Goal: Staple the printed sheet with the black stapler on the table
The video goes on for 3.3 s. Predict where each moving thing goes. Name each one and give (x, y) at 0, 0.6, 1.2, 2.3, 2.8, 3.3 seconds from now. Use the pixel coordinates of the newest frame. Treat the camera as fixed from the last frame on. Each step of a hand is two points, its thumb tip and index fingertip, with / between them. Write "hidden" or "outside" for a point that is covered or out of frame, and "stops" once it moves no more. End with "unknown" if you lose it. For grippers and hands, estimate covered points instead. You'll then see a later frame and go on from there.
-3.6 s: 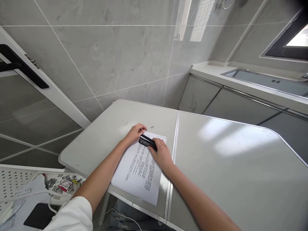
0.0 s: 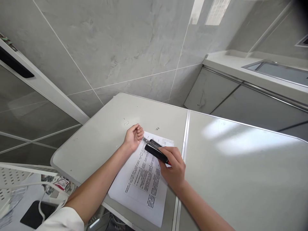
black stapler: (157, 151) (152, 156) (154, 158) stops
small clump of staples: (157, 128) (157, 128) (156, 127) (141, 124) hidden hidden
left hand: (140, 125)/(138, 129) (139, 126)/(139, 121) (141, 121)/(144, 121) (143, 125)/(145, 124) (141, 126)/(144, 121) (134, 118)/(134, 123)
right hand: (163, 156)/(158, 150) (152, 161)/(154, 157) (159, 129)/(154, 129) (146, 127)/(142, 129) (154, 122)/(146, 117) (177, 150)/(171, 148)

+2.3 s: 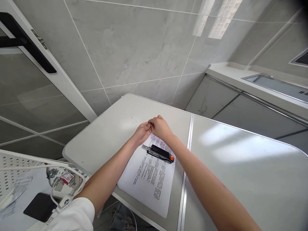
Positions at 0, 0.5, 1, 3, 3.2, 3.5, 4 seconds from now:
left hand: (153, 123)/(154, 122) (150, 124)/(152, 120) (144, 116)/(144, 121) (69, 192)/(75, 185) (57, 195)/(62, 187) (55, 188)/(57, 183) (54, 185)/(54, 185)
right hand: (154, 125)/(150, 127) (163, 121)/(155, 116) (183, 149)/(177, 147) (180, 153)/(178, 150) stops

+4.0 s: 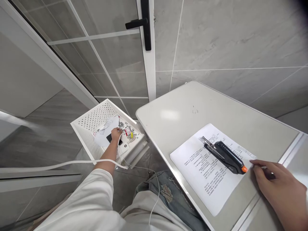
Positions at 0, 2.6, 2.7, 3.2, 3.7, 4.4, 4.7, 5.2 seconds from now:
strip of silver staples: hidden hidden (211, 115) (208, 119) (205, 122) (207, 136) (208, 138) (210, 138)
right hand: (257, 168)/(252, 164) (264, 165)/(253, 161) (264, 165)/(253, 161) (265, 166)/(253, 161) stops

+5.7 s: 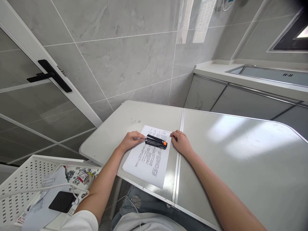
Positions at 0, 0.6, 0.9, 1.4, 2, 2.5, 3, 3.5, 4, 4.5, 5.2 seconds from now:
black stapler: (156, 142) (155, 142) (156, 146) (155, 149) (159, 150) (180, 150) (181, 150) (180, 151) (181, 150) (182, 152) (181, 147)
printed paper sheet: (149, 155) (147, 155) (148, 158) (150, 164) (153, 165) (176, 166) (177, 165) stops
left hand: (144, 140)/(146, 138) (140, 138)/(142, 138) (144, 141)/(144, 139) (148, 146)/(149, 142) (144, 137)/(145, 138) (142, 134)/(144, 134) (151, 125)/(148, 119) (161, 125)/(160, 119) (167, 137)/(172, 136) (168, 139)/(173, 141) (165, 138)/(171, 140)
right hand: (175, 138)/(171, 138) (174, 137)/(170, 138) (166, 140)/(158, 140) (155, 150)/(150, 143) (162, 153)/(157, 146) (183, 152)/(177, 146) (185, 152)/(182, 146) (184, 156)/(181, 145) (184, 154)/(182, 148) (186, 156)/(184, 147) (185, 152)/(184, 143)

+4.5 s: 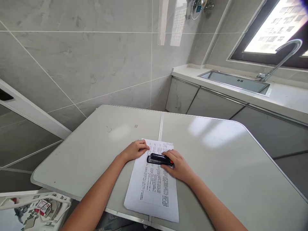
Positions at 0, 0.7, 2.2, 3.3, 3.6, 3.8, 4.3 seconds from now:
black stapler: (160, 160) (158, 156) (160, 155) (158, 153) (160, 158) (158, 163) (156, 165)
strip of silver staples: hidden hidden hidden (144, 144) (139, 136) (143, 139) hidden
left hand: (146, 149)/(151, 150) (142, 148)/(148, 150) (141, 136)/(148, 138) (145, 144)/(150, 142) (140, 134)/(142, 132) (141, 136)/(144, 138) (148, 150)/(152, 143)
right hand: (163, 165)/(161, 156) (161, 162)/(160, 153) (164, 162)/(159, 156) (163, 163)/(155, 160) (161, 161)/(160, 155) (159, 165)/(159, 160) (160, 163)/(156, 157)

